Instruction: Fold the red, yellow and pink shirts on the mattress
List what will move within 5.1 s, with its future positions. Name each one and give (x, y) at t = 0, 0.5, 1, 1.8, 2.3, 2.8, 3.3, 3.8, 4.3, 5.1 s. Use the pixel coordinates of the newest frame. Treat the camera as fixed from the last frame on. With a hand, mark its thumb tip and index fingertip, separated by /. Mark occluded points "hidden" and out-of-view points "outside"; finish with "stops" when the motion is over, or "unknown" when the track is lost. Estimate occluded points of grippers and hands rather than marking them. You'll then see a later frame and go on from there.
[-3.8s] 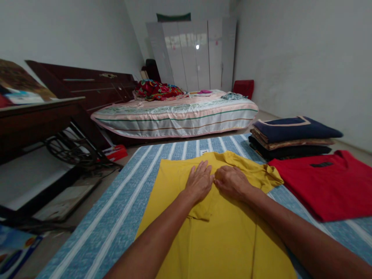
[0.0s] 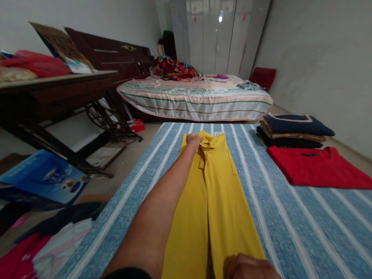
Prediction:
yellow shirt: (209, 203) (208, 207) (208, 205) (209, 207) (211, 204) (210, 200) (206, 203) (201, 173) stops
left hand: (205, 139)/(203, 136) (205, 142)/(202, 138) (200, 142)/(198, 140) (210, 186)/(209, 188) (213, 209)/(214, 194) (215, 244)/(216, 224) (222, 276)/(216, 232) (220, 218)/(215, 191) unknown

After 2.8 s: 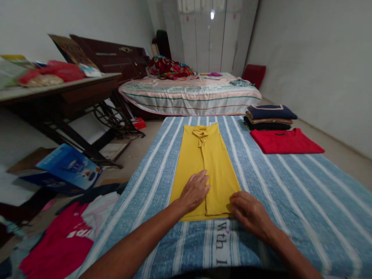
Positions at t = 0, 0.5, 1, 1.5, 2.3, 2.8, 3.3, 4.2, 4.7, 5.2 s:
yellow shirt: (206, 170) (202, 172) (198, 155) (198, 155) (199, 154) (200, 155) (200, 156) (203, 155) (202, 156) (198, 156)
left hand: (208, 187)/(209, 178) (212, 200)/(209, 182) (212, 176)/(208, 162) unknown
right hand: (234, 206)/(231, 210) (228, 200)/(224, 202) (205, 144)/(208, 138) (206, 134)/(208, 133) (205, 134)/(208, 131) (206, 134)/(208, 131) (207, 135)/(208, 133) (207, 138)/(208, 138) stops

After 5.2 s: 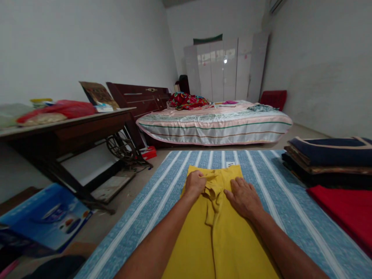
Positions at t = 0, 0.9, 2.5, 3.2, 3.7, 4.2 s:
yellow shirt: (215, 221) (213, 218) (217, 220) (215, 232) (217, 237) (218, 238)
left hand: (202, 182)/(205, 180) (194, 177)/(196, 179) (228, 172)/(233, 173) (209, 192)/(209, 195) (208, 203)/(213, 196) unknown
right hand: (227, 190)/(232, 188) (229, 186)/(230, 186) (228, 188)/(230, 187) (222, 196)/(232, 191) (218, 202)/(225, 194) (218, 208)/(221, 193)

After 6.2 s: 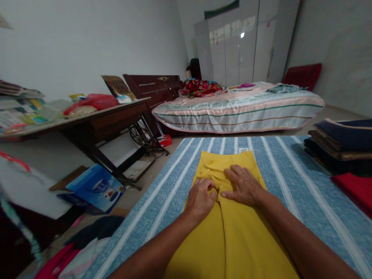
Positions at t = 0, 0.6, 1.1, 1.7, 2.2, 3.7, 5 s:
left hand: (212, 193)/(215, 190) (212, 188)/(213, 190) (218, 194)/(215, 198) (218, 201)/(219, 201) (206, 200)/(208, 204) (212, 166)/(206, 164) (212, 163)/(214, 164)
right hand: (222, 195)/(225, 173) (223, 196)/(223, 175) (226, 196)/(223, 174) (224, 195)/(224, 179) (226, 199)/(225, 177) stops

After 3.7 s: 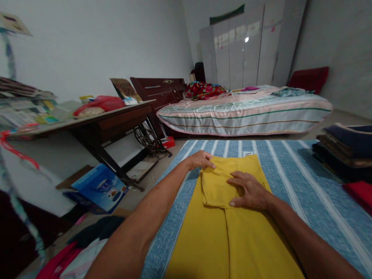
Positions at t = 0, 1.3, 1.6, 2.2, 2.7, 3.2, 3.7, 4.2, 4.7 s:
yellow shirt: (230, 217) (231, 217) (229, 217) (230, 217) (229, 219) (229, 220) (229, 223) (229, 226) (229, 227)
left hand: (216, 169)/(210, 166) (216, 166)/(218, 167) (219, 162)/(222, 163) (219, 166)/(221, 168) (205, 189)/(202, 187) (204, 196)/(205, 187) (204, 200)/(207, 196) (205, 210)/(210, 211) (207, 213)/(207, 221)
right hand: (230, 206)/(228, 182) (230, 207)/(228, 182) (229, 207)/(227, 182) (226, 201)/(230, 195) (227, 202)/(229, 209) (229, 204)/(233, 210) (221, 210)/(226, 211) (222, 209)/(221, 210) (221, 206)/(222, 212)

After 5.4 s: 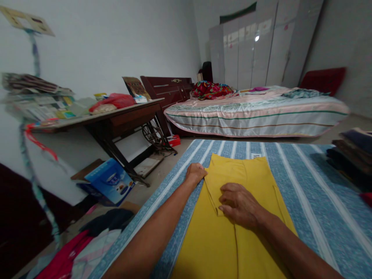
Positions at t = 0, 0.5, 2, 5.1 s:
left hand: (206, 175)/(204, 174) (211, 172)/(210, 170) (227, 175)/(229, 168) (222, 205)/(222, 193)

